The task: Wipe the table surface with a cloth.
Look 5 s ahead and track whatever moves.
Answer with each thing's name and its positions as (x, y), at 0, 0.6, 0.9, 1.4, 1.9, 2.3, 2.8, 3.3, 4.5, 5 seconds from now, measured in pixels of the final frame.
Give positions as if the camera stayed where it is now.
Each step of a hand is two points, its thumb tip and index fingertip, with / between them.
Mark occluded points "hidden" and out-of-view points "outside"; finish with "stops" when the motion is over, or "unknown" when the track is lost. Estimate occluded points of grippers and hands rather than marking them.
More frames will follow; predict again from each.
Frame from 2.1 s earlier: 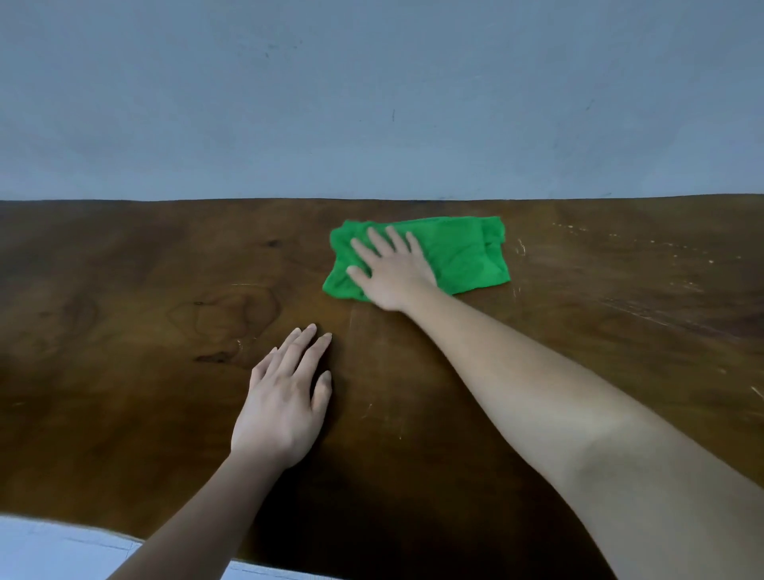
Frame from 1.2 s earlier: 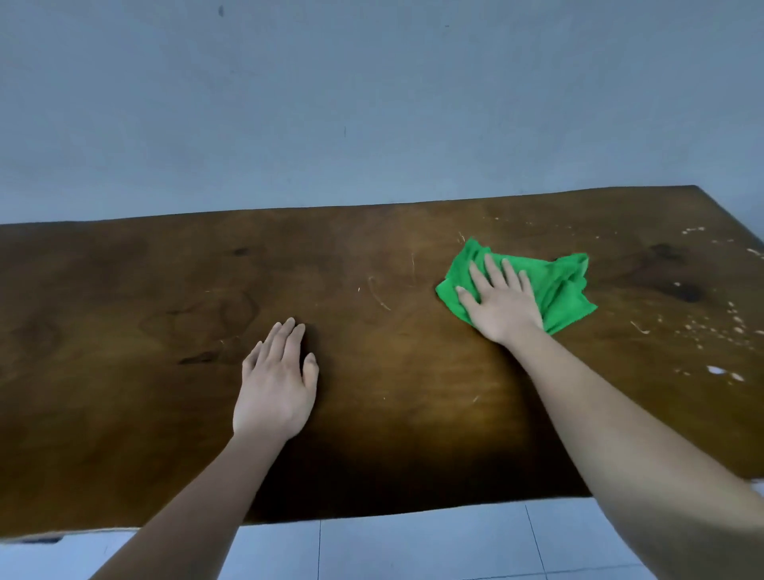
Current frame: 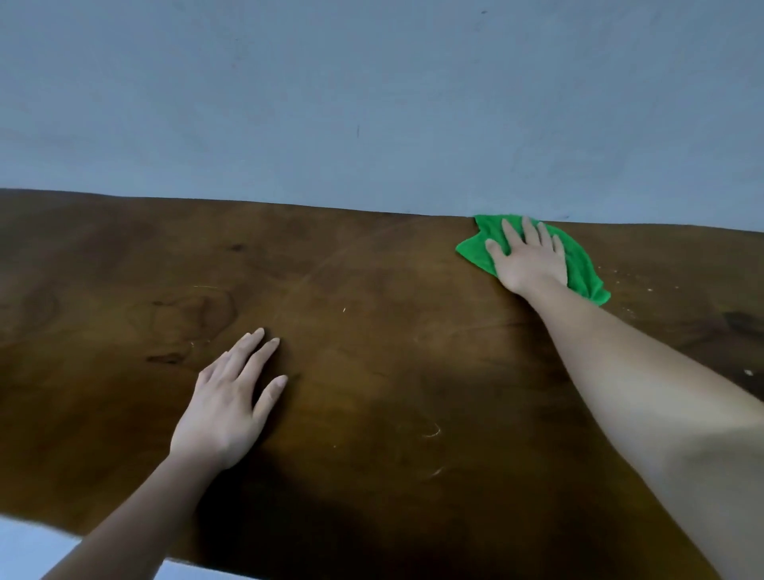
green cloth: (535, 254) (371, 386) (386, 423) (618, 505) outside outside (701, 497) outside outside outside
left hand: (281, 372)/(274, 336) (271, 371)/(271, 337) (279, 380)/(276, 341) (485, 430)/(463, 379) (622, 459)/(577, 403) (623, 457)/(576, 402) (601, 445)/(568, 402) (613, 449)/(572, 400) (640, 453)/(573, 395) (639, 453)/(570, 394)
right hand: (491, 238)/(509, 221) (277, 421)/(290, 368) (337, 454)/(349, 395) (573, 524)/(564, 449) outside outside (656, 530)/(611, 444) outside outside (760, 486)/(711, 406)

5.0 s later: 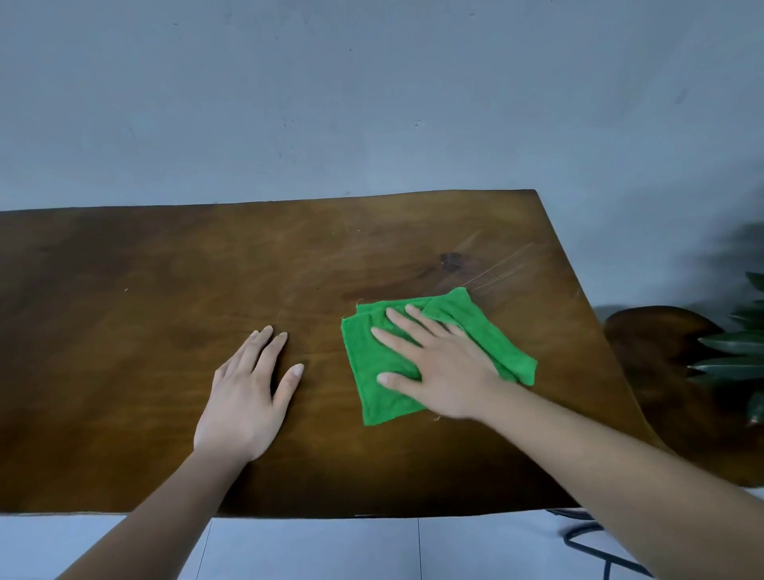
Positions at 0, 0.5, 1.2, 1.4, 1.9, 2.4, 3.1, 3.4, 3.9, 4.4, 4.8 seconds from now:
green cloth: (427, 349) (512, 226) (314, 258) (332, 237) (510, 211) (449, 280) (393, 399) (439, 297) (434, 327) (308, 322) (489, 317)
left hand: (296, 361)/(282, 329) (298, 360)/(282, 328) (295, 359)/(280, 326) (295, 359)/(279, 326) (298, 360)/(280, 326) (296, 361)/(280, 327) (285, 360)/(271, 325) (284, 362)/(275, 326) (275, 360)/(269, 324) (245, 360)/(232, 317) (328, 362)/(319, 314)
right hand: (378, 371)/(374, 320) (496, 228)/(517, 212) (257, 279)/(267, 248) (292, 247)/(301, 222) (491, 213)/(507, 197) (385, 290)/(397, 258) (325, 411)/(326, 367) (393, 290)/(407, 264) (366, 322)/(391, 289) (259, 327)/(276, 291) (445, 300)/(459, 274)

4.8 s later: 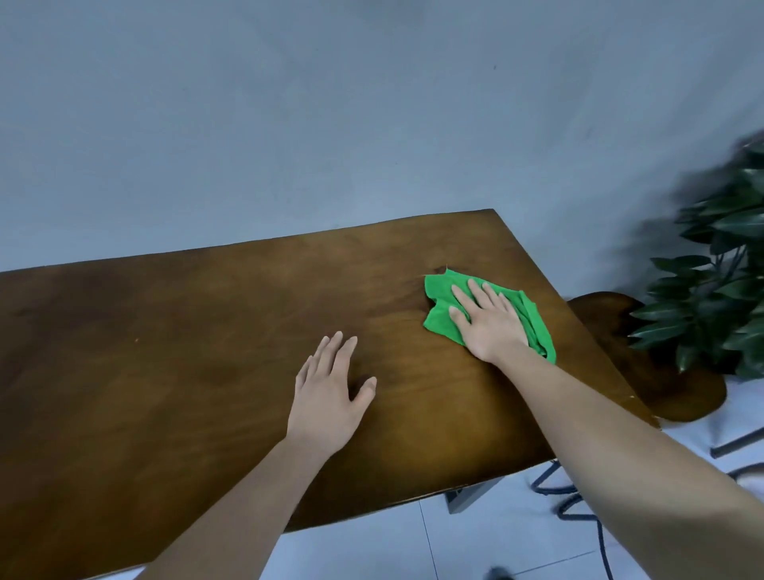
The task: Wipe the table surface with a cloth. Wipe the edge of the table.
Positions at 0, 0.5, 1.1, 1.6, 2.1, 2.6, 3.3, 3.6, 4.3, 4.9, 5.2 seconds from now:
green cloth: (489, 313) (513, 264) (487, 232) (567, 329) (556, 311) (490, 224) (566, 316) (617, 374) (512, 258) (494, 229) (531, 278)
left hand: (373, 369)/(352, 330) (452, 323)/(423, 296) (468, 316)/(441, 296) (474, 319)/(452, 298) (519, 276)/(502, 258) (511, 271)/(497, 255) (514, 269)/(500, 255) (521, 270)/(501, 256) (512, 272)/(497, 256) stops
right hand: (452, 304)/(457, 282) (493, 256)/(486, 241) (489, 232)/(486, 219) (576, 329)/(579, 302) (565, 313)/(567, 291) (497, 226)/(499, 221) (574, 321)/(572, 299) (630, 383)/(617, 355) (521, 258)/(524, 246) (504, 229)/(506, 221) (542, 281)/(543, 266)

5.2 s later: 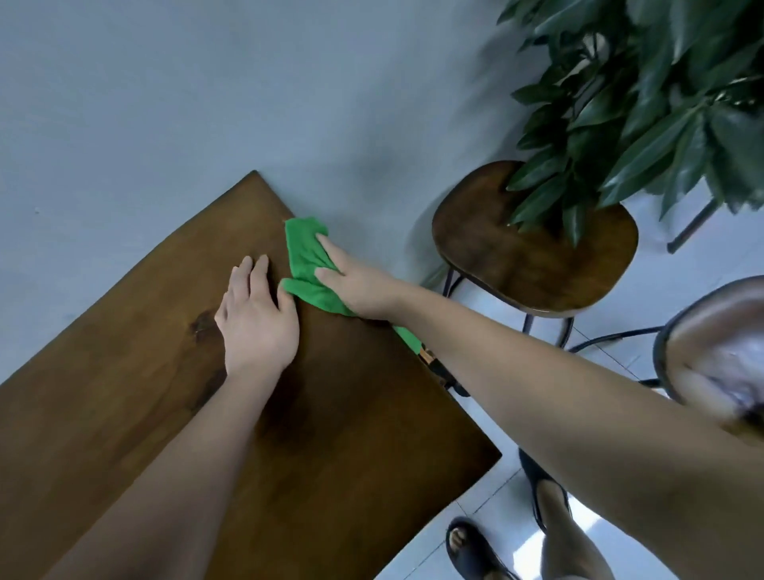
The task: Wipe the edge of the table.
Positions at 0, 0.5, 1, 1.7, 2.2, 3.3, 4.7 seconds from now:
green cloth: (313, 265) (426, 404) (474, 461) outside (401, 547) outside outside
left hand: (278, 279)/(261, 256) (317, 308)/(298, 273) (374, 462)/(364, 404) (349, 522)/(359, 450) (352, 517)/(359, 445) (357, 527)/(364, 448) outside
right hand: (323, 267)/(328, 234) (436, 407)/(425, 348) (490, 477)/(492, 411) outside/(391, 568) (390, 565)/(448, 517) outside outside

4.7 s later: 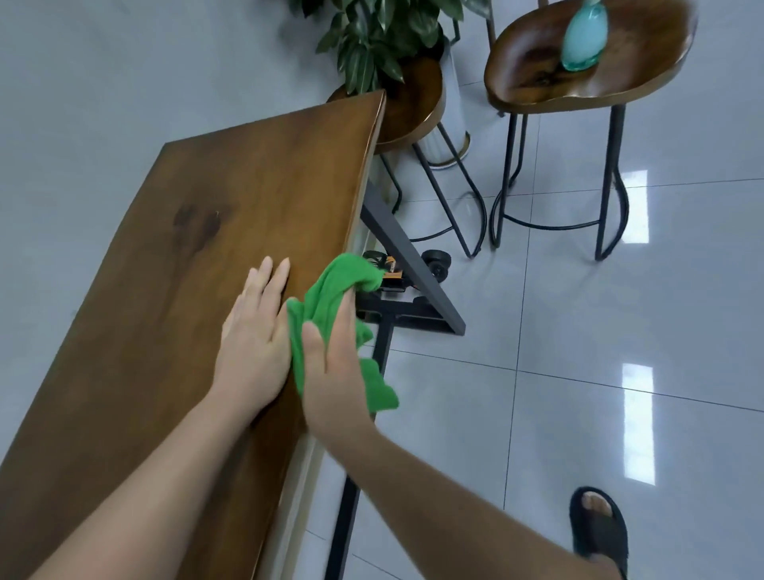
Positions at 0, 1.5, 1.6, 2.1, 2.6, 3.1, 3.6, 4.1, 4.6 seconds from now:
green cloth: (334, 321) outside outside (324, 363) (294, 433) outside (285, 499) outside outside
left hand: (289, 296)/(287, 259) (259, 364)/(258, 319) (259, 363)/(259, 319) (260, 361)/(260, 317) (240, 381)/(240, 336) outside outside outside outside
right hand: (312, 319)/(349, 280) outside/(281, 519) outside/(271, 542) (309, 352)/(348, 315) (274, 444)/(324, 393) outside (255, 509)/(312, 449) outside outside/(280, 545)

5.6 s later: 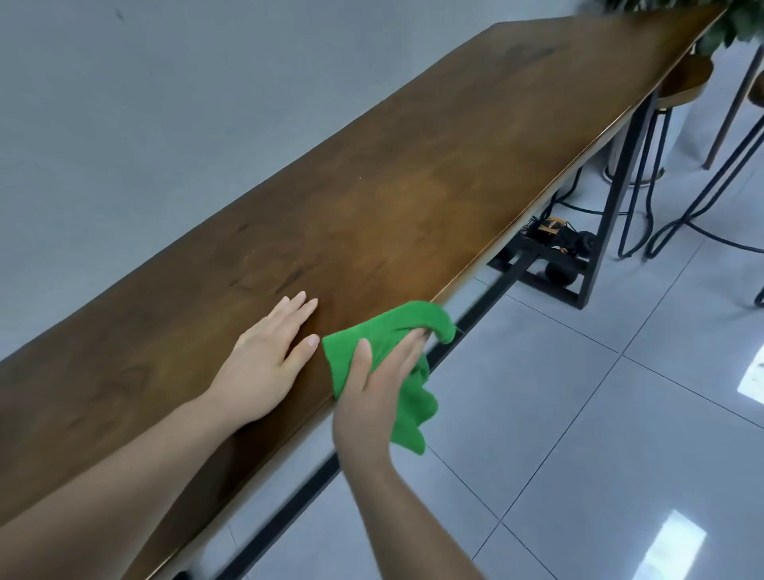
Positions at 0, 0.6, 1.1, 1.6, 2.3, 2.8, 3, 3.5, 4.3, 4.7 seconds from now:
green cloth: (388, 355) (405, 333) (422, 308) (341, 376) (452, 270) (216, 493) outside outside outside outside
left hand: (315, 334)/(316, 298) (299, 335)/(306, 301) (298, 336)/(306, 302) (299, 337)/(306, 303) (298, 337)/(304, 304) (129, 481)/(151, 422) (53, 553)/(85, 486) outside/(62, 511) outside/(60, 510) outside/(59, 511)
right hand: (367, 340)/(425, 324) (389, 320)/(440, 306) (415, 306)/(464, 301) (326, 369)/(391, 357) (441, 271)/(490, 262) (195, 501)/(270, 473) outside outside outside/(191, 561) outside

